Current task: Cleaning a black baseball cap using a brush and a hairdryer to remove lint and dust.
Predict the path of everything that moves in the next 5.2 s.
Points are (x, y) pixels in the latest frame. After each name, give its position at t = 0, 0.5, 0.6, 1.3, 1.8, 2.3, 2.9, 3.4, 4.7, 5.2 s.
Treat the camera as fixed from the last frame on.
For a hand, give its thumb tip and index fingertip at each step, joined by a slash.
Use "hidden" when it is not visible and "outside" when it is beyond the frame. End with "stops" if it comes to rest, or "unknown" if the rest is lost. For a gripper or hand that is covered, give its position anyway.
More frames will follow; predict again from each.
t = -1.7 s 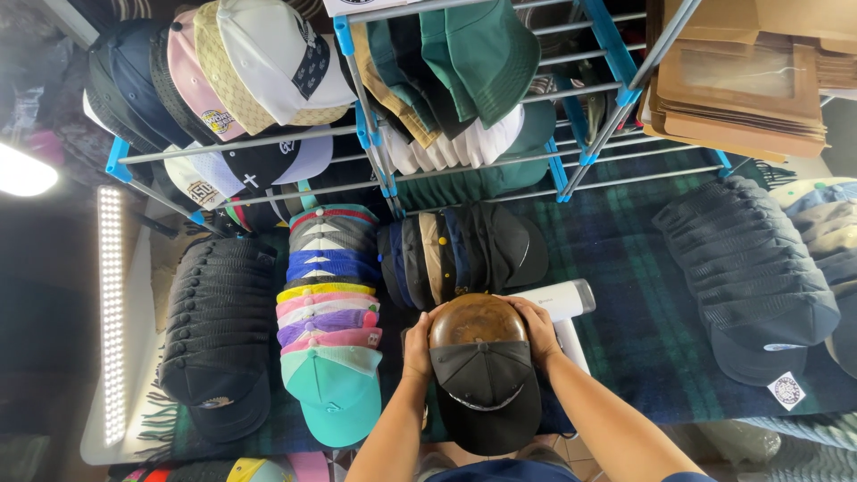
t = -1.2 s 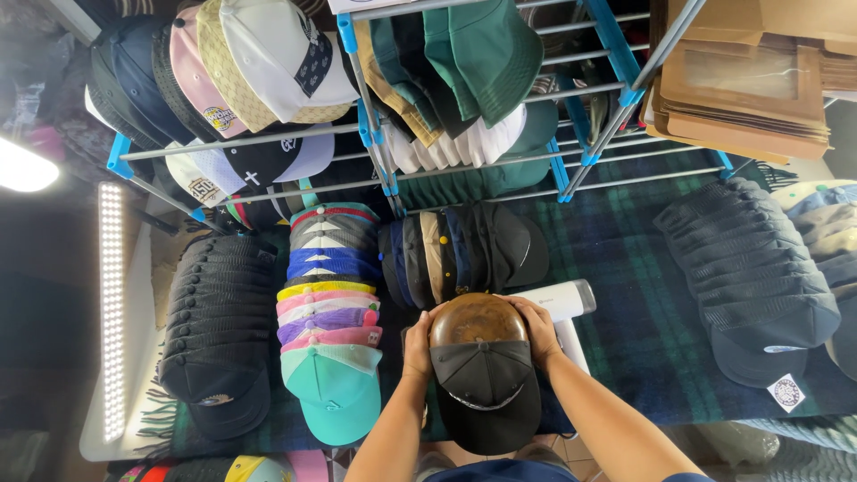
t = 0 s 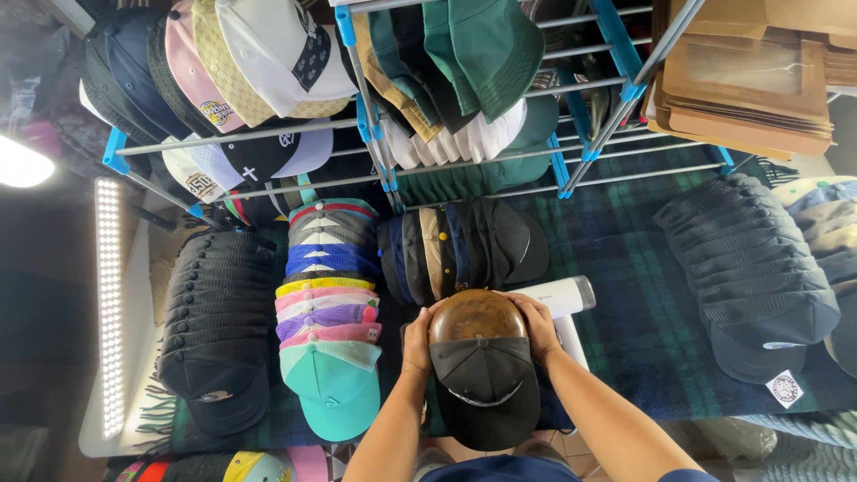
black Moonrock cap: (486, 388) (486, 387) (485, 388) (477, 429) (504, 428) (715, 402) (796, 451) (585, 353) (611, 230) (630, 218)
left hand: (424, 305)/(445, 299) (427, 305)/(448, 299) (428, 305)/(448, 299) (410, 364)/(432, 358) (452, 417)/(467, 401) (625, 393)/(638, 384) (642, 410)/(663, 418) (520, 356)/(546, 354) (615, 263)/(575, 269) (604, 214)/(565, 214)
right hand: (516, 299)/(498, 296) (518, 298)/(501, 296) (522, 298)/(504, 296) (541, 367)/(527, 375) (573, 421)/(564, 404) (764, 406)/(747, 377) (852, 444)/(829, 442) (644, 378)/(630, 369) (629, 271)/(639, 263) (648, 216)/(665, 205)

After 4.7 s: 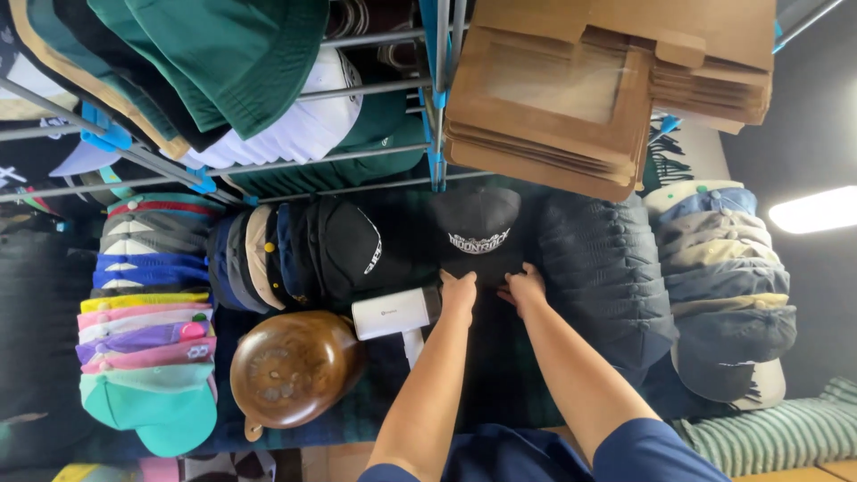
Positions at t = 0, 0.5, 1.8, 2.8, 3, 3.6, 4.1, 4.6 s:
black Moonrock cap: (478, 233) (479, 231) (479, 237) (490, 375) (489, 379) (471, 392) (491, 369) (495, 257)
left hand: (474, 272)/(441, 272) (453, 224)/(422, 218) (459, 217)/(426, 218) (464, 367)/(440, 342) (454, 377)/(430, 349) (385, 335)/(373, 308) (472, 366)/(433, 338) (486, 258)/(436, 227)
right hand: (500, 274)/(516, 263) (507, 224)/(530, 211) (492, 202)/(518, 193) (530, 346)/(545, 332) (545, 353)/(556, 341) (461, 299)/(458, 284) (531, 329)/(546, 315) (540, 219)/(547, 203)

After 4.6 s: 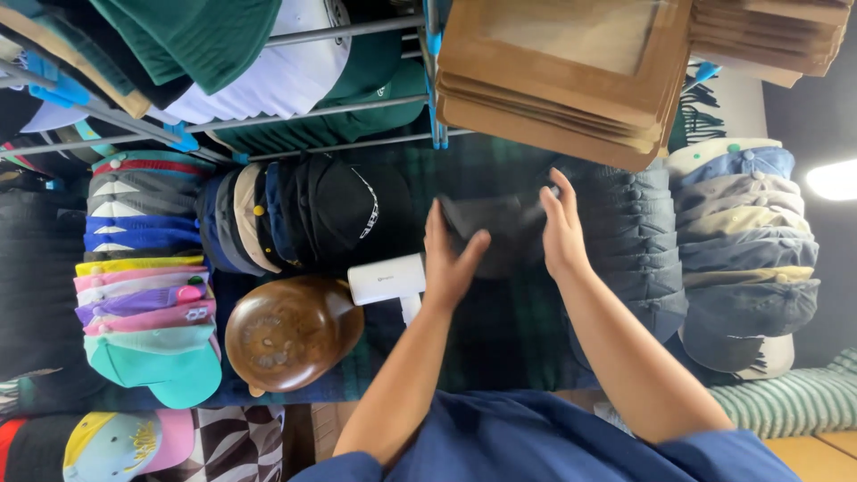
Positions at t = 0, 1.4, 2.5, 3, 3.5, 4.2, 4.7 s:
black Moonrock cap: (495, 234) (473, 182) stops
black Supreme cap: (351, 208) (351, 208) (351, 208) (351, 208) (352, 195) (368, 194) (340, 298)
left hand: (485, 235)/(433, 199) (487, 249)/(491, 249) (529, 281)/(516, 279) (332, 236)/(312, 226) (341, 231)/(310, 218) (347, 224)/(357, 216) (292, 268)/(347, 274)
right hand: (547, 192)/(556, 174) (627, 253)/(615, 228) (694, 313)/(714, 299) (410, 209)/(421, 196) (394, 205)/(419, 202) (399, 199)/(418, 195) (393, 290)/(398, 287)

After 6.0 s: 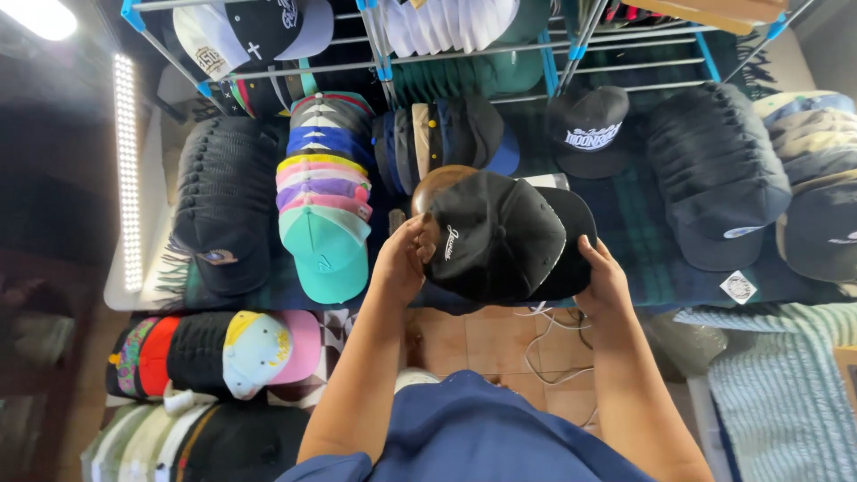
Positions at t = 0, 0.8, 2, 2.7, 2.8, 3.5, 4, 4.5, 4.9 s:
black Supreme cap: (506, 238) (471, 226) (463, 228) (463, 228) (463, 228) (463, 228) (458, 227) (487, 249) (488, 240)
white hairdryer: (546, 181) (546, 181) (534, 188) (604, 201) (603, 200) (613, 203) stops
wooden brush: (396, 221) (396, 221) (403, 227) (402, 177) (455, 139) (557, 222) (556, 176) stops
left hand: (423, 221)/(432, 212) (432, 182)/(433, 181) (402, 208)/(399, 207) (412, 212)/(412, 210) (472, 182)/(469, 189) (570, 259)/(537, 252) (392, 183)/(399, 177) (431, 188)/(443, 196) (438, 183)/(446, 192)
right hand: (578, 233)/(577, 231) (503, 265)/(514, 258) (535, 235)/(558, 219) (598, 249)/(624, 228) (595, 242)/(621, 223) (605, 238)/(637, 210) (504, 182)/(491, 177) (535, 210)/(524, 213) (533, 201)/(531, 186)

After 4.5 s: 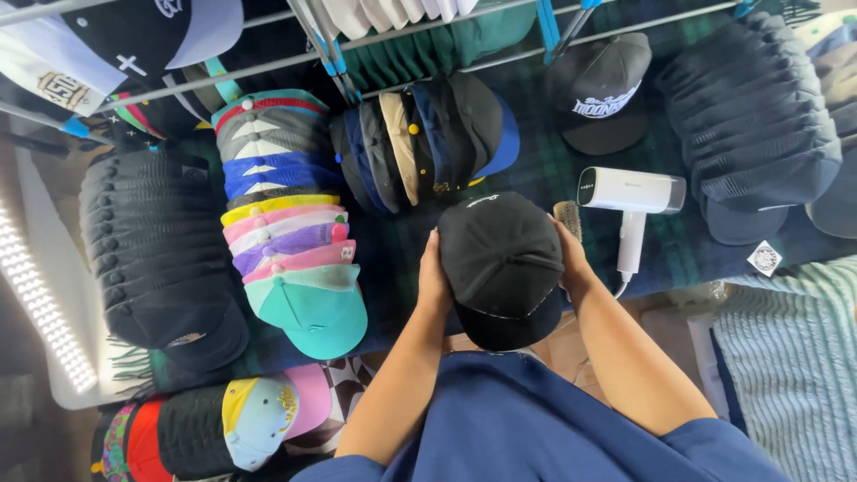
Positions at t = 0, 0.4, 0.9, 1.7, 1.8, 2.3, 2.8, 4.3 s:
black Supreme cap: (502, 268) (508, 268) (515, 270) (523, 277) (519, 280) (516, 281) (514, 277) (498, 266)
left hand: (434, 226)/(445, 222) (443, 222)/(449, 220) (476, 231)/(474, 207) (508, 231)/(506, 211) (502, 230)/(504, 211) (473, 237)/(470, 210) (457, 227)/(470, 206) (455, 285)/(470, 291)
right hand: (549, 211)/(534, 210) (555, 216)/(549, 195) (567, 243)/(561, 209) (539, 225)/(528, 197) (538, 225)/(527, 198) (529, 223)/(524, 195) (551, 210)/(524, 200) (544, 281)/(541, 278)

